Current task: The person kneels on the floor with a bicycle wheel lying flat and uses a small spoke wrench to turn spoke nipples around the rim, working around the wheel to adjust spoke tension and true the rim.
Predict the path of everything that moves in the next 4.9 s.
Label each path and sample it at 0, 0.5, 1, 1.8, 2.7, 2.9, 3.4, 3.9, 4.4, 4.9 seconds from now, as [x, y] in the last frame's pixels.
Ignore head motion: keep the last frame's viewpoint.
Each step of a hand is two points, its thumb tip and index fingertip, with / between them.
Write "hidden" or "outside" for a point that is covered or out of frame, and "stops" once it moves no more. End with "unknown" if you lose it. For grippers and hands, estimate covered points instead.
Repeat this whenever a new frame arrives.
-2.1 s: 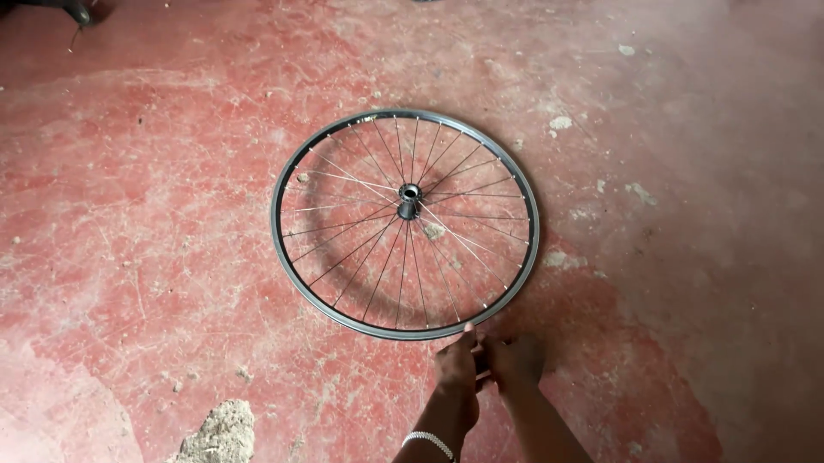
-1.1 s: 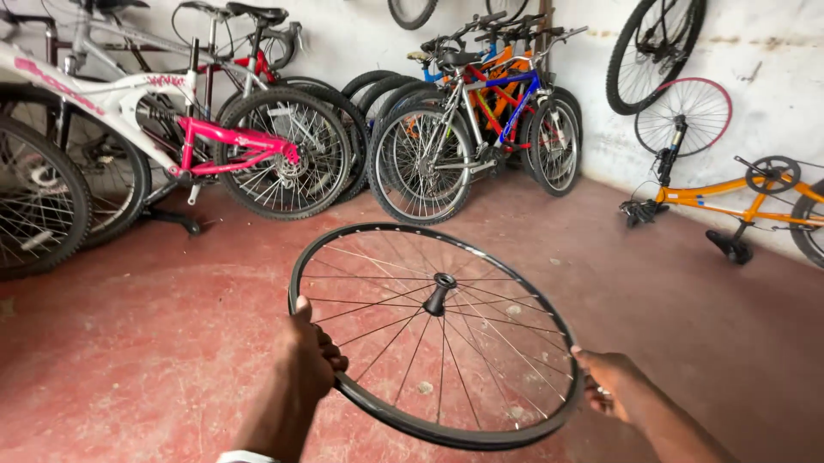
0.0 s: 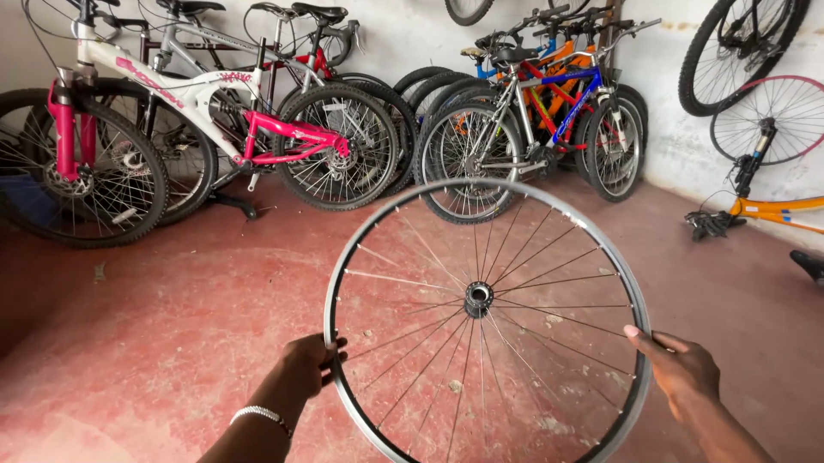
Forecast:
tireless spoked bicycle wheel: [478, 304] [469, 317] [517, 278] [479, 284] [465, 397] [467, 395] [470, 394] stops
small round spoke wrench: hidden [621, 372] [642, 380] hidden [475, 315] [473, 309] [476, 304] [475, 302] [476, 303] [481, 304]
left hand: [329, 345]/[338, 334] [314, 326]/[318, 314] [342, 284]/[367, 283] [351, 247]/[376, 278] [448, 286]/[445, 298] [452, 285]/[448, 298] [450, 285]/[446, 292] [453, 283]/[453, 288] [455, 282]/[457, 288] [457, 287]/[463, 289]
right hand: [631, 334]/[644, 344] [646, 330]/[613, 349] [679, 339]/[626, 358] [589, 366]/[593, 380] [474, 316]/[470, 306] [473, 314]/[470, 300] [478, 311]/[479, 299] [477, 308]/[480, 297] [487, 310]/[481, 296] [469, 318]/[487, 309]

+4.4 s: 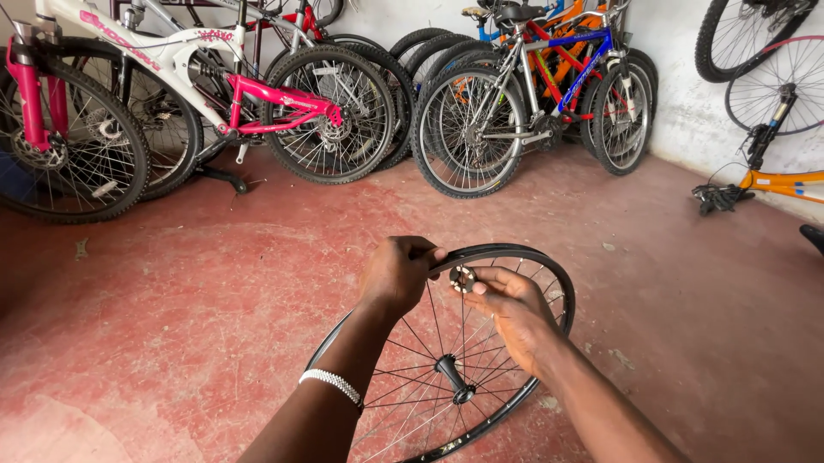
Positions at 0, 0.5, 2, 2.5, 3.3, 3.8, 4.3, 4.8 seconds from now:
small round spoke wrench: [462, 278] [468, 279] [479, 276] [468, 276] [470, 270] [486, 285] [465, 271] [485, 282]
left hand: [438, 255]/[442, 261] [441, 260]/[448, 263] [451, 257]/[455, 256] [447, 254]/[451, 254] [445, 248]/[444, 264] [467, 260]/[466, 266] [439, 245]/[440, 259] [468, 264]/[438, 256]
right hand: [474, 286]/[468, 270] [454, 294]/[474, 284] [458, 276]/[475, 283] [446, 286]/[460, 279] [460, 292]/[465, 294] [470, 285]/[468, 294] [450, 285]/[468, 291] [487, 282]/[493, 283]

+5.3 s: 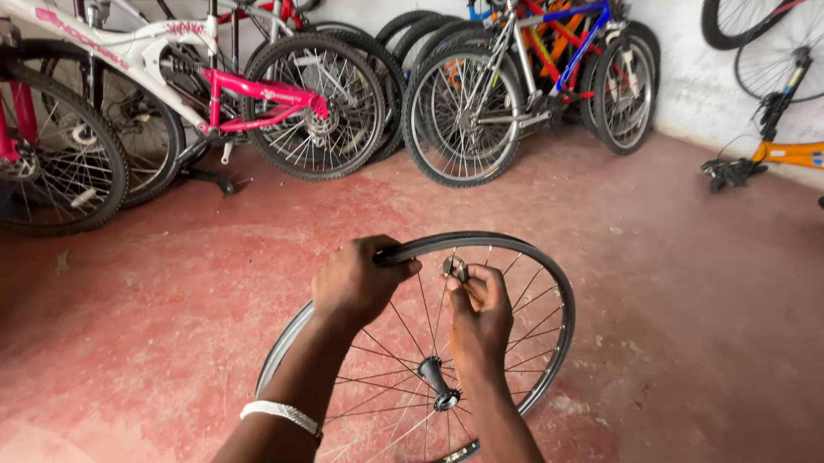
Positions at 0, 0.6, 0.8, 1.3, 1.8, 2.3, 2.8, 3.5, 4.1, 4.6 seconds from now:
tireless spoked bicycle wheel: [435, 381] [420, 372] [416, 371] [422, 372] stops
left hand: [414, 267]/[398, 261] [430, 260]/[398, 269] [430, 263]/[402, 272] [434, 258]/[402, 271] stops
right hand: [450, 286]/[462, 274] [452, 287]/[455, 269] [457, 285]/[460, 273] [457, 286]/[461, 269] [457, 286]/[458, 270] [468, 286]/[456, 274] [471, 279]/[462, 258] [471, 283]/[465, 271] [457, 287]/[455, 273] [476, 275]/[457, 266]

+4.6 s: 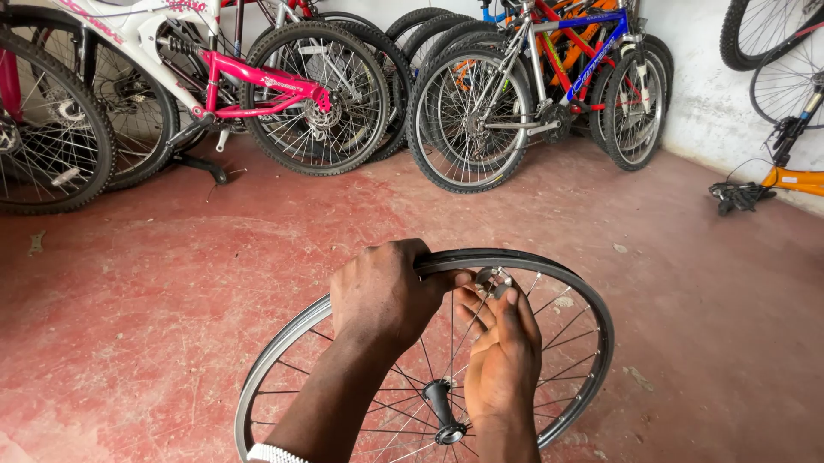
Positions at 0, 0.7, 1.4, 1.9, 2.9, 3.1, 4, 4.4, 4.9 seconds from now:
tireless spoked bicycle wheel: [442, 408] [444, 405] [436, 428] [439, 427] [437, 431] [436, 430] [433, 436] [434, 431] [417, 432]
small round spoke wrench: [493, 282] [488, 272] [480, 288] [480, 281] [496, 298] [499, 305] [503, 312] [491, 308] [491, 306]
left hand: [465, 272]/[423, 287] [436, 273]/[424, 274] [427, 289]/[422, 281] [448, 282]/[411, 288] [444, 298]/[431, 284] [444, 300]/[435, 290] [447, 306]/[429, 292] [441, 299]/[423, 292] [458, 302]/[415, 302]
right hand: [509, 292]/[485, 279] [470, 277]/[471, 271] [474, 294]/[492, 295] [467, 296]/[476, 282] [487, 308]/[483, 316] [484, 294]/[515, 319] [480, 293]/[504, 296] [476, 309]/[482, 316] [474, 298]/[492, 296]

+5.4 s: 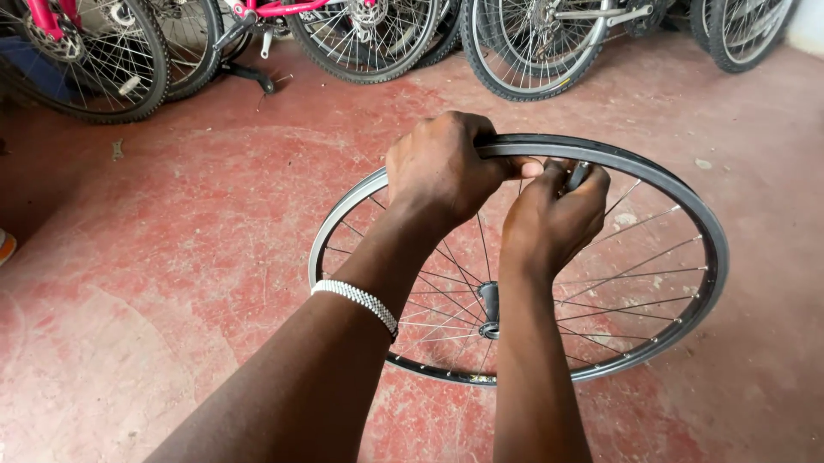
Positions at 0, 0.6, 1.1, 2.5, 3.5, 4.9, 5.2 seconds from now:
small round spoke wrench: [578, 174] [560, 170] [565, 165] [589, 177] [542, 255] [594, 165] [592, 158]
left hand: [504, 169]/[497, 161] [493, 160]/[483, 164] [511, 165]/[488, 163] [518, 157]/[477, 171] [515, 153]/[483, 160] [507, 161]/[484, 166] [511, 159]/[480, 166]
right hand: [558, 157]/[570, 164] [548, 164]/[561, 161] [549, 160]/[564, 163] [609, 170]/[600, 159] [543, 259]/[535, 239] [601, 152]/[599, 152] [608, 158]/[602, 157]

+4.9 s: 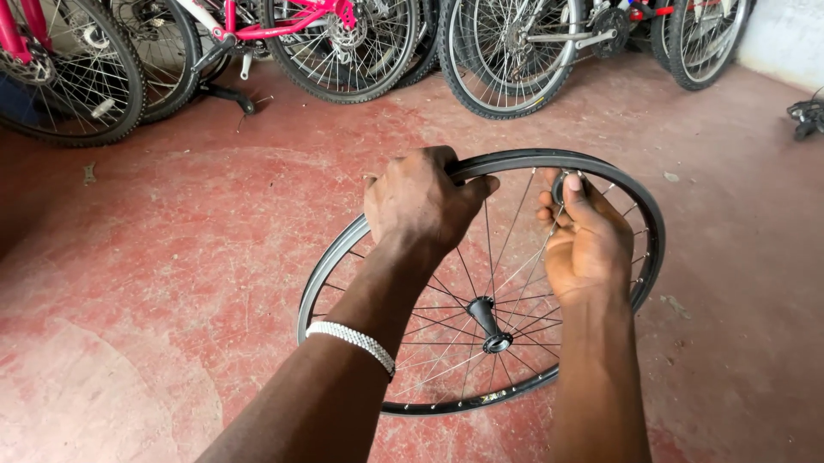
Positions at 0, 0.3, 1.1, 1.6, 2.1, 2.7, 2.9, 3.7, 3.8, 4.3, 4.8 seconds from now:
right hand: [573, 176]/[572, 175] [580, 182]/[574, 180] [551, 168]/[548, 185] [563, 190]/[583, 184] [569, 189]/[565, 179] [584, 183]/[574, 187] [589, 185]/[571, 184] [555, 176]/[553, 188] [561, 176]/[573, 186] [559, 176]/[542, 190] [578, 187]/[578, 204]

